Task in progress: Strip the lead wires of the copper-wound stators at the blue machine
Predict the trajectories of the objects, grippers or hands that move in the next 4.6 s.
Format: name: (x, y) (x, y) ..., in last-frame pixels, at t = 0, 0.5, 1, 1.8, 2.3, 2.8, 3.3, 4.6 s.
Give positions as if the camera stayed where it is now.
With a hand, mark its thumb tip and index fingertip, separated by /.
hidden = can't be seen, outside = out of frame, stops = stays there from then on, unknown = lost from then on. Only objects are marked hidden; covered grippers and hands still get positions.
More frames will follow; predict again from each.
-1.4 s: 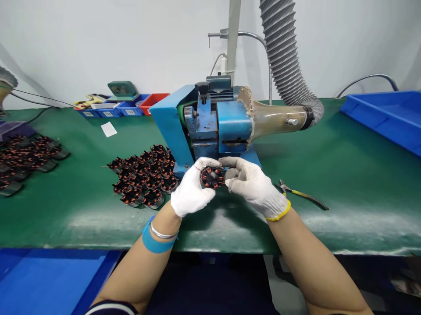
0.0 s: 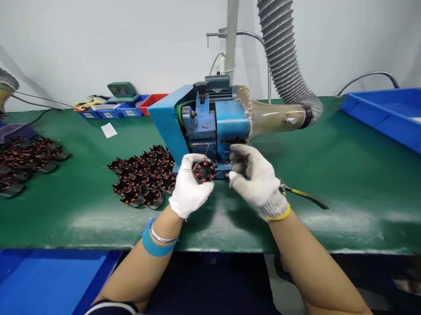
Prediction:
black copper-wound stator: (204, 171) (199, 169) (201, 168) (225, 174) (226, 164) (228, 154) (227, 156) hidden
black copper-wound stator: (121, 188) (121, 188) (121, 188) (121, 188) (121, 188) (121, 188) (121, 188) (111, 200)
left hand: (211, 182)/(206, 160) (209, 178)/(199, 158) (216, 177)/(202, 155) (238, 181)/(224, 163) (239, 165)/(227, 154) (239, 161)/(229, 149) (238, 161)/(230, 148) (125, 200)/(122, 191)
right hand: (229, 176)/(230, 149) (241, 161)/(238, 161) (247, 155)/(247, 162) (231, 159)/(229, 160) (233, 157)/(227, 152) (236, 150)/(228, 146) (236, 150)/(228, 147) (213, 187)/(209, 186)

